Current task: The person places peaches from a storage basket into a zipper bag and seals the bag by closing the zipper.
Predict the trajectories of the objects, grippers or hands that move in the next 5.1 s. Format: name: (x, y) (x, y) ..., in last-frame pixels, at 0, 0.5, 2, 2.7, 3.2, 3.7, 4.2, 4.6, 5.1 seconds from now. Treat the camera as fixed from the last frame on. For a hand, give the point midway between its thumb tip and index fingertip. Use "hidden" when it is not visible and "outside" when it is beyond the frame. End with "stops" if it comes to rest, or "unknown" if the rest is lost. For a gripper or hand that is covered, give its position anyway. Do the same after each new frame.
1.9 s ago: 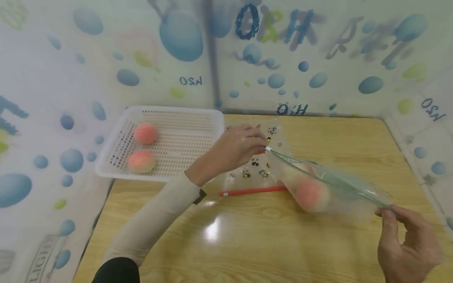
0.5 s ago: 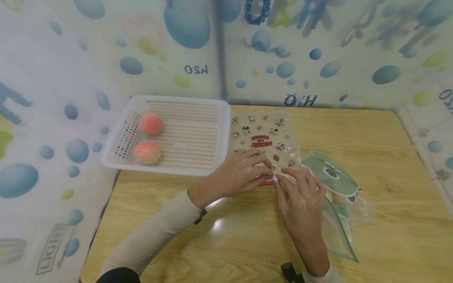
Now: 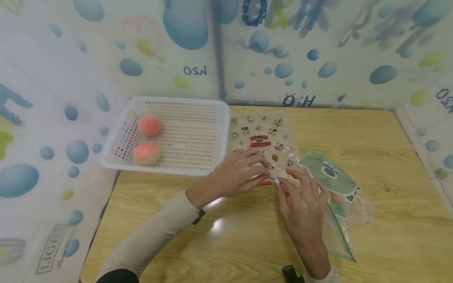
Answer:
left hand: (264, 176) (264, 176) (260, 173) (276, 178) (278, 182) (279, 179) (277, 176) (273, 173) (281, 180)
right hand: (274, 182) (275, 186) (286, 192) (291, 196) (294, 195) (298, 194) stops

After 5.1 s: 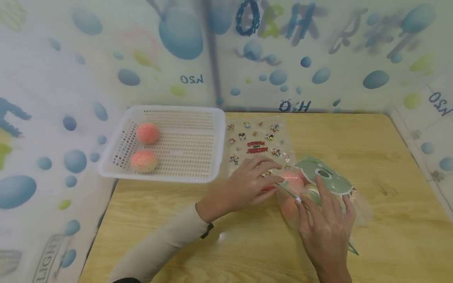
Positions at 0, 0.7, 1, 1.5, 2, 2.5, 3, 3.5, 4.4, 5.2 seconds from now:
left hand: (276, 185) (282, 191) (293, 198) (291, 200) (293, 201) (291, 199) (287, 195) (283, 194) (278, 190) (274, 192)
right hand: (295, 200) (296, 201) (297, 203) (300, 206) (301, 208) (304, 209) (307, 209) (308, 212) (317, 225) (322, 242)

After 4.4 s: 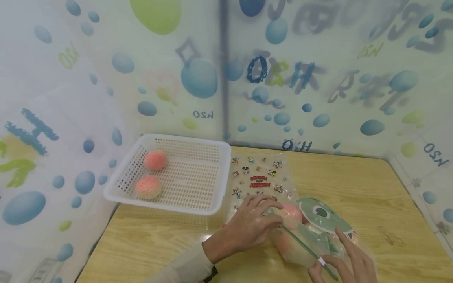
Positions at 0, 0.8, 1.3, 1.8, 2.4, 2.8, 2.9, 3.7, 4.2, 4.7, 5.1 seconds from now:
clear zipper bag with green cartoon print, containing peaches: (319, 235) (319, 236) (315, 239) (313, 240) (311, 241) (320, 237) (327, 236) (344, 217) (347, 208) (345, 197) (345, 196)
left hand: (278, 225) (275, 226) (266, 244) (254, 215) (253, 219) (254, 220) (254, 221) (247, 217) (248, 217) (248, 218) (245, 222)
right hand: (317, 265) outside outside unknown

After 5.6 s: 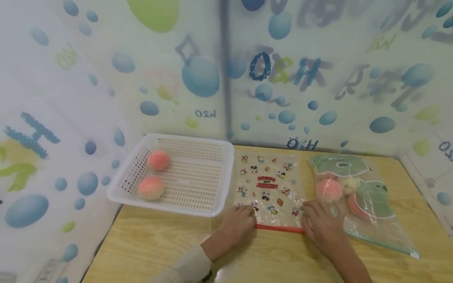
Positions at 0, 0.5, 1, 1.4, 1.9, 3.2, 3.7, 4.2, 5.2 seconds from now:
clear Mickey Mouse bag with red zipper: (268, 188) (266, 186) (265, 189) (268, 191) (273, 186) (274, 185) (277, 185) (279, 186) (269, 185)
left hand: (248, 222) (249, 217) (253, 207) (252, 204) (246, 205) (252, 204) (249, 199) (245, 196) (229, 191)
right hand: (300, 214) (270, 225) (283, 218) (291, 214) (297, 212) (299, 211) (313, 205) (312, 203) (289, 200)

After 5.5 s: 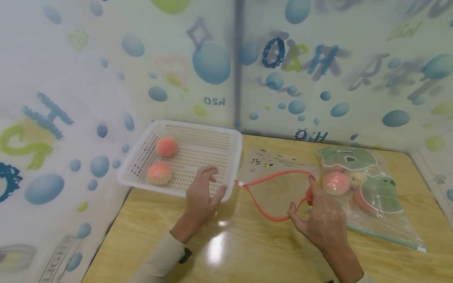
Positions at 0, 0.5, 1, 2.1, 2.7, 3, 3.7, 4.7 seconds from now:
pink and yellow peach: (160, 174) (160, 174) (160, 173) (164, 169) (176, 167) (181, 167) (214, 176) (261, 210)
left hand: (217, 179) (186, 170) (161, 166) (160, 168) (174, 167) (178, 166) (213, 179) (259, 214)
right hand: (299, 190) (298, 190) (298, 193) (296, 193) (293, 191) (292, 193) (292, 192) (288, 197)

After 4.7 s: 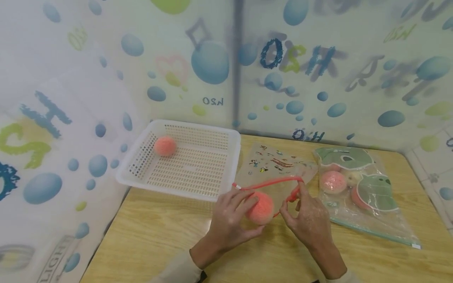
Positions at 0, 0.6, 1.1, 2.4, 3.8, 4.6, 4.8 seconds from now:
pink and yellow peach: (259, 208) (263, 210) (304, 172) stops
left hand: (257, 213) (261, 212) (247, 202) (227, 187) (190, 157) (172, 148) (168, 147)
right hand: (286, 196) (284, 199) (290, 196) (294, 190) stops

